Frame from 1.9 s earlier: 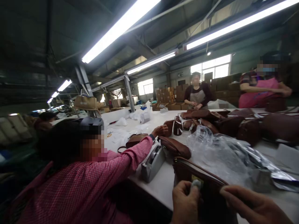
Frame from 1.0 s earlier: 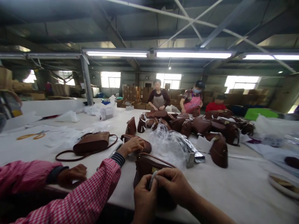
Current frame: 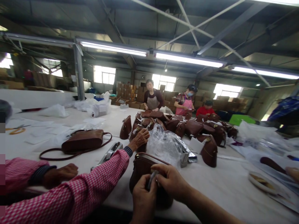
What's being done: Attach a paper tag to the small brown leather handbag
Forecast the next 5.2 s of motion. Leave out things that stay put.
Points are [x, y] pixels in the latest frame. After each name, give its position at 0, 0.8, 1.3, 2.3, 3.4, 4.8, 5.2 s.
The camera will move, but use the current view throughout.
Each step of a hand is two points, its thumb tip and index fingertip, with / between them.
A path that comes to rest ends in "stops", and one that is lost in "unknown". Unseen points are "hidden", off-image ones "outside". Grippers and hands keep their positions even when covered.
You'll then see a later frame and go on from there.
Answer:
small brown leather handbag: [149, 178] [149, 178] [151, 177] [156, 176] stops
small white paper tag: [152, 179] [152, 178] [153, 178] [155, 179] [155, 180] [158, 182] [158, 183]
left hand: [158, 177]/[156, 179] [156, 176]/[150, 172] [156, 178]/[154, 174] [156, 178]/[155, 177] [158, 179]/[156, 179] [155, 174]/[155, 180] [155, 175]/[155, 181]
right hand: [157, 177]/[150, 170] [159, 176]/[153, 167] [160, 177]/[155, 167] [161, 178]/[157, 164] [158, 176]/[153, 184] [159, 177]/[155, 184] [159, 177]/[156, 185]

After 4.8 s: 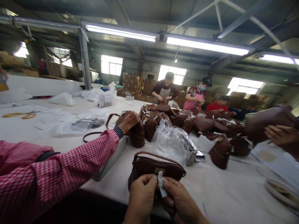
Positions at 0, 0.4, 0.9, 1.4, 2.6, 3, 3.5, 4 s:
small white paper tag: [162, 184] [161, 185] [162, 185] [161, 183] [163, 180] [162, 177] [162, 179] [160, 181]
left hand: [158, 174]/[158, 181] [159, 175]/[158, 182] [158, 174]/[158, 188] [163, 176]/[161, 181] [168, 184]/[163, 182] [166, 178]/[162, 179] [165, 183]/[162, 182] [163, 183]/[162, 181]
right hand: [163, 178]/[158, 185] [164, 179]/[159, 186] [164, 179]/[160, 187] [165, 178]/[160, 186] [173, 189]/[168, 185] [167, 170]/[163, 170] [163, 170]/[163, 175] [160, 173]/[162, 173]

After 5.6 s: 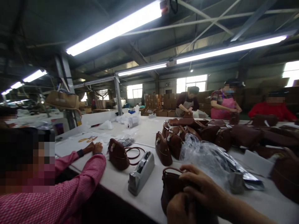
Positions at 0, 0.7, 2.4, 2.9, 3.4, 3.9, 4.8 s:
small brown leather handbag: [187, 196] [191, 197] [194, 201] [193, 202] [192, 203] [188, 197] [190, 197]
right hand: [187, 188]/[182, 186] [189, 198]/[187, 199] [211, 195]/[204, 179] unknown

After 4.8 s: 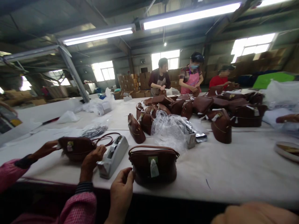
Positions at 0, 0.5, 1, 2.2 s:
small brown leather handbag: [154, 166] [154, 166] [154, 166] [146, 164]
left hand: [133, 170]/[131, 169] [126, 166]/[124, 164] [133, 153]/[131, 153] [137, 164]/[140, 164]

